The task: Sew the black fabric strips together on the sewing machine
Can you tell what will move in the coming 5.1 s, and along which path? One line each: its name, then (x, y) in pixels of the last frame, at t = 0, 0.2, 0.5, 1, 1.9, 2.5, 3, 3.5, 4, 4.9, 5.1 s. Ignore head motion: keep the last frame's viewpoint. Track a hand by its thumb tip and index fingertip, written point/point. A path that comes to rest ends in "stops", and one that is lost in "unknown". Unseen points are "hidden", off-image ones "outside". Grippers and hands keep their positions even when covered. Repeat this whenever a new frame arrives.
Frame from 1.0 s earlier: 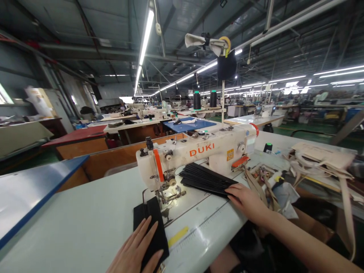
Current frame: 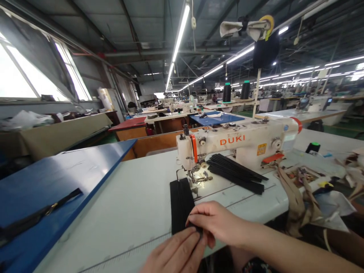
black zipper panel with gold slider: (181, 212) (184, 211) (174, 222) (179, 227) (182, 220) (181, 216) hidden hidden hidden (185, 226) (185, 220)
black fabric strip: (196, 254) (171, 242) (185, 221) (190, 223) (191, 217) (190, 215) (190, 209) (190, 209) (190, 212) (191, 220) (193, 215)
left hand: (191, 265)/(207, 244) (167, 234)/(184, 213) (170, 196)/(185, 182) (179, 210)/(191, 202) (182, 204)/(193, 195) (183, 205)/(193, 194) (183, 203)/(196, 189) (184, 202)/(197, 188) (179, 202)/(193, 194) (189, 201)/(194, 194) (191, 195)/(196, 189)
right hand: (188, 218)/(188, 228) (188, 208)/(181, 201) (186, 231)/(180, 205) (192, 237)/(181, 219) (191, 226)/(180, 216) (189, 224)/(181, 214) (189, 224)/(181, 218) (189, 224)/(181, 219) (198, 231)/(193, 223) (193, 211)/(194, 213) (196, 204)/(196, 206)

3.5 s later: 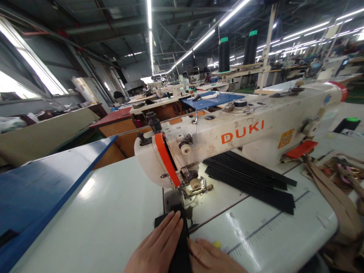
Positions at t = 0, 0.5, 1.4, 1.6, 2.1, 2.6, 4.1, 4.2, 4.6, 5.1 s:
black zipper panel with gold slider: hidden hidden outside outside (172, 271) outside (175, 262) (173, 256) outside outside
black fabric strip: (181, 252) (181, 261) outside (187, 265) (190, 255) (194, 263) (194, 254) (195, 254) (194, 250) (194, 255)
left hand: (168, 249)/(187, 223) (161, 246)/(184, 225) (177, 241)/(186, 223) (181, 226)/(189, 212) (184, 218)/(190, 206) (184, 221)/(191, 207) unknown
right hand: (183, 271)/(170, 263) outside (186, 261)/(188, 259) (189, 242)/(191, 242) (190, 229)/(192, 230) (191, 232)/(190, 229) (217, 261)/(209, 262) (216, 264)/(208, 263) outside outside

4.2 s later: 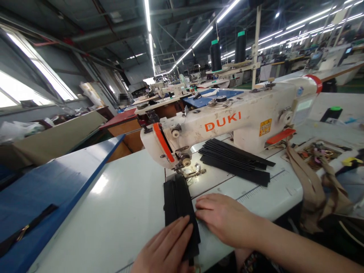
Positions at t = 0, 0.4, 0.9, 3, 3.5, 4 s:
black zipper panel with gold slider: (171, 214) (173, 231) (171, 232) hidden hidden hidden
black fabric strip: (187, 213) (188, 215) (187, 216) (182, 214) (183, 212) (183, 220)
left hand: (178, 249)/(193, 228) (171, 199)/(185, 182) (172, 200)/(184, 183) (173, 215)/(183, 194) (173, 214)/(185, 191) (167, 217)/(184, 198)
right hand: (203, 220)/(197, 220) (204, 254)/(196, 232) (194, 243)/(195, 239) unknown

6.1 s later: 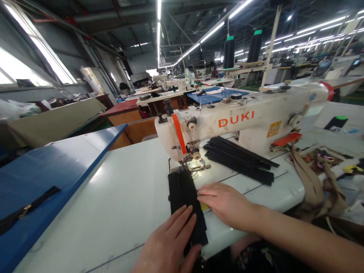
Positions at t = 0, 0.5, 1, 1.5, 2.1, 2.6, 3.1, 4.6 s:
black zipper panel with gold slider: (176, 209) (178, 212) (179, 211) (177, 214) (176, 215) (176, 200) (174, 177) (146, 220)
black fabric strip: (192, 203) (193, 204) (193, 203) (192, 205) (191, 207) (190, 195) (185, 175) (142, 232)
left hand: (195, 241)/(199, 215) (195, 252)/(202, 238) unknown
right hand: (205, 204)/(196, 203) (213, 225)/(204, 223) (214, 225)/(204, 222) (215, 235)/(206, 237) (214, 241)/(207, 243) (207, 223)/(201, 223) (194, 189)/(195, 190) (200, 181)/(200, 188)

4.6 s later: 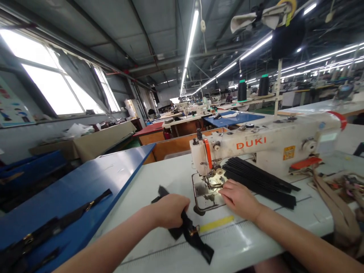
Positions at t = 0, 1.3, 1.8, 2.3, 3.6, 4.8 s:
black zipper panel with gold slider: (179, 220) (181, 206) (186, 207) (187, 215) (186, 225) (182, 229)
black fabric strip: (176, 229) (191, 210) (193, 210) (198, 218) (193, 219) (194, 219)
black fabric strip: hidden (260, 169) (261, 168) (273, 229) (176, 231) (167, 232)
left hand: (177, 223)/(184, 217) (178, 180)/(177, 175) (181, 197)/(183, 189) (193, 228)/(197, 205) (174, 211)/(185, 195) (169, 206)/(177, 191)
right hand: (222, 194)/(222, 201) (211, 228)/(206, 212) (293, 182)/(288, 184) (285, 171)/(283, 182) (242, 191)/(216, 191) (196, 260)/(190, 224)

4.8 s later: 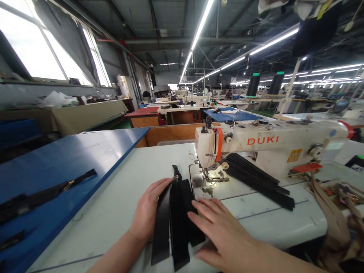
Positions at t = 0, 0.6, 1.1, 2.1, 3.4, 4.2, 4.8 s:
black zipper panel with gold slider: (178, 221) (186, 225) (200, 232) (192, 192) (191, 190) (191, 191) (190, 239)
black fabric strip: (192, 212) (192, 214) (206, 228) hidden hidden hidden hidden
black fabric strip: (162, 224) (177, 229) (192, 231) (206, 216) (208, 214) (208, 220) (208, 229)
left hand: (165, 195)/(174, 181) (177, 206)/(186, 194) (184, 213)/(198, 205) (193, 209)/(207, 197) (194, 208)/(208, 198) (194, 210)/(208, 200) (197, 202)/(206, 199)
right hand: (194, 256)/(188, 217) (192, 216)/(186, 210) (204, 235)/(199, 214) (201, 232)/(197, 212) (204, 232)/(199, 212) (205, 233)/(199, 215) (211, 228)/(206, 218)

